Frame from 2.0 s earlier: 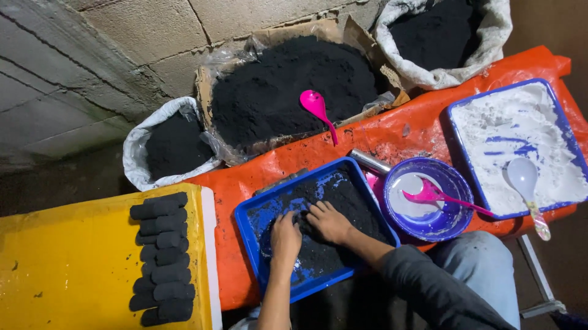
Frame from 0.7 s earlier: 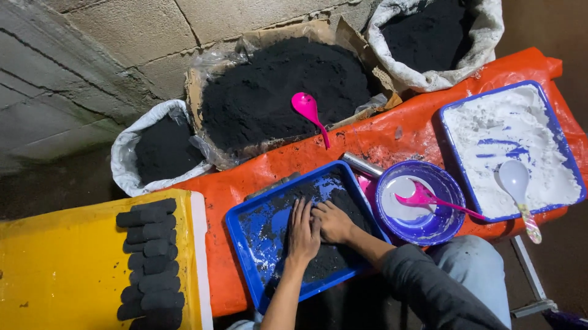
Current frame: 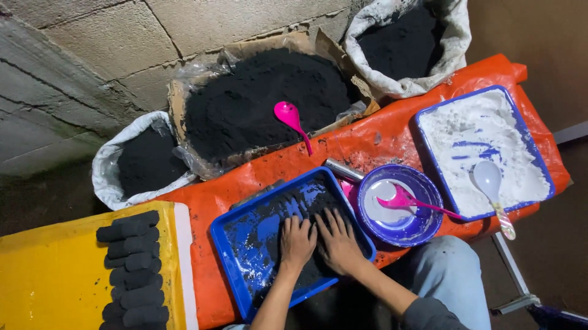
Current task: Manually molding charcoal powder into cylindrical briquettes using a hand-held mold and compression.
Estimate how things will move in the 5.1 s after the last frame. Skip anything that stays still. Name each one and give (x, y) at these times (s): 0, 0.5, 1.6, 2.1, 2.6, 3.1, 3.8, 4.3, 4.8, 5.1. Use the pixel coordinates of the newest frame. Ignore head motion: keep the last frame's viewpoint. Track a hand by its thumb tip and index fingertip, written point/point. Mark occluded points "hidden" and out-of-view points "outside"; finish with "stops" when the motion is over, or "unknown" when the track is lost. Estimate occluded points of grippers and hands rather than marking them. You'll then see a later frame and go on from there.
blue plastic mixing tray: (292, 241) (292, 241) (292, 241) (292, 241) (292, 241) (292, 241) (292, 241) (292, 241) (303, 247) (301, 250)
damp black charcoal mixture: (309, 243) (312, 243) (305, 243) (307, 243) (300, 240) (305, 247) (308, 242) (314, 238) (328, 247) (328, 252)
left hand: (314, 226)/(308, 227) (309, 225)/(303, 229) (293, 227)/(290, 213) (287, 222)/(290, 212) (280, 227)/(265, 215) (290, 228)/(292, 209) (285, 224)/(284, 209) (301, 240)/(287, 221) (346, 247)/(333, 218) (347, 254)/(347, 227)
right hand: (315, 246)/(317, 216) (323, 238)/(319, 232) (305, 224)/(303, 211) (296, 256)/(290, 229) (303, 218)/(308, 189) (302, 247)/(295, 226) (294, 235)/(298, 226) (325, 263)/(316, 233) (330, 272)/(333, 239) (356, 259)/(347, 256)

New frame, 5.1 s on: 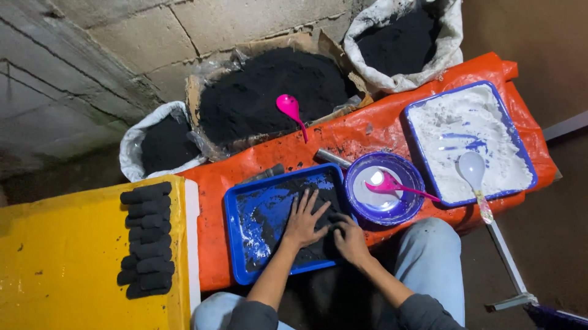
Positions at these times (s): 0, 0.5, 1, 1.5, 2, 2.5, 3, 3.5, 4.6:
damp black charcoal mixture: (312, 223) (309, 223) (305, 222) (304, 224) (306, 222) (300, 217) (303, 217) (311, 215) (302, 217)
left hand: (329, 226)/(330, 202) (320, 227)/(316, 222) (303, 224)/(298, 206) (298, 222)/(292, 206) (301, 267)/(297, 222) (312, 243)/(294, 204) (317, 241)/(298, 199) (317, 217)/(318, 198) (294, 242)/(287, 210)
right hand: (336, 230)/(329, 228) (337, 225)/(328, 223) (301, 245)/(311, 199) (304, 235)/(298, 221) (318, 263)/(310, 213) (303, 235)/(300, 218) (313, 230)/(312, 200) (330, 223)/(327, 199) (295, 238)/(292, 209)

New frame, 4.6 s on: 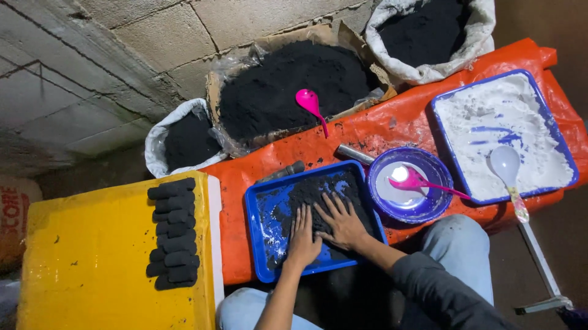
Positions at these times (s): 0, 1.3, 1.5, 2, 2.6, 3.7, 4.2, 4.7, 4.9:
left hand: (317, 238)/(309, 206) (317, 221)/(306, 207) (305, 214)/(305, 205) (321, 203)/(318, 187) (324, 197)/(320, 205) (329, 221)/(320, 196) (315, 213)/(312, 194) (313, 215)/(307, 200) (316, 218)/(307, 200)
right hand: (317, 233)/(314, 204) (318, 214)/(322, 208) (320, 231)/(322, 210) (321, 213)/(318, 192) (326, 216)/(326, 204) (329, 224)/(324, 199) (319, 219)/(315, 207) (318, 225)/(323, 192) (322, 187)/(342, 166)

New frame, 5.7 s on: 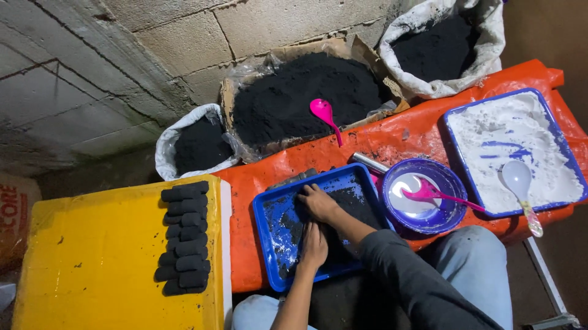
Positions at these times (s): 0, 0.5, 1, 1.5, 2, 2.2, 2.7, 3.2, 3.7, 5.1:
left hand: (320, 230)/(316, 217) (310, 207)/(300, 192) (319, 222)/(315, 205) (319, 220)/(311, 204) (312, 220)/(312, 207) (321, 214)/(325, 203) (324, 210)/(328, 198) (324, 213)/(320, 201) (337, 254)/(324, 219) (322, 235)/(312, 202)
right hand: (304, 207)/(296, 196) (334, 215)/(341, 191) (326, 236)/(324, 211) (324, 233)/(325, 220) (345, 206)/(347, 194) (338, 211)/(334, 200) (329, 221)/(329, 197) (330, 222)/(325, 214) (342, 261)/(340, 208) (320, 255)/(317, 206)

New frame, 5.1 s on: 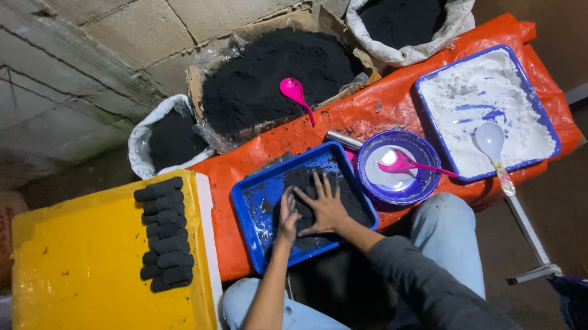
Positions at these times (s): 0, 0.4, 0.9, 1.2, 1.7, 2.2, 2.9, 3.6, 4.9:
left hand: (300, 216)/(289, 185) (307, 207)/(295, 190) (314, 200)/(305, 181) (331, 196)/(317, 170) (335, 194)/(324, 194) (321, 189)/(322, 183) (309, 197)/(313, 188) (302, 194)/(297, 184) (297, 199)/(304, 185)
right hand: (300, 236)/(294, 188) (305, 204)/(298, 196) (323, 217)/(320, 187) (335, 191)/(332, 181) (334, 199)/(334, 193) (328, 204)/(333, 189) (330, 201)/(335, 190) (296, 224)/(298, 182) (320, 196)/(320, 192)

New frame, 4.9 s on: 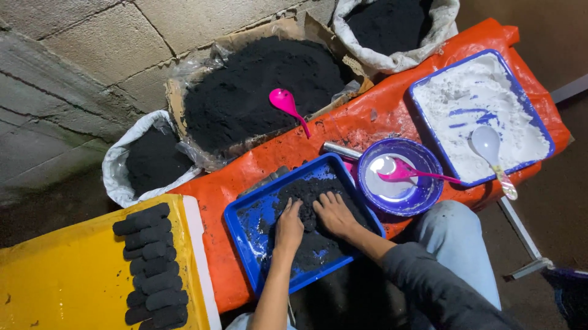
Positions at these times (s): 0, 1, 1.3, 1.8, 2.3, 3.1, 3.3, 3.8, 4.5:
shiny metal tube mold: (343, 150) (343, 150) (343, 150) (343, 150) (343, 150) (343, 150) (343, 150) (329, 138) (295, 198)
damp black charcoal mixture: (314, 220) (314, 224) (311, 222) (311, 226) (310, 223) (310, 224) (309, 224) (306, 226) (307, 231)
left hand: (295, 218)/(302, 203) (288, 213)/(290, 201) (290, 210)/(291, 200) (298, 213)/(294, 205) (296, 206)/(297, 200) (299, 208)/(299, 207) (300, 212)/(299, 209) (298, 205)/(296, 203) (301, 209)/(294, 193)
right hand: (318, 212)/(317, 208) (305, 219)/(305, 209) (312, 235)/(319, 191) (308, 220)/(305, 210) (318, 226)/(309, 202) (310, 197)/(308, 196) (324, 178)/(323, 166) (337, 152)/(338, 136) (296, 210)/(289, 185)

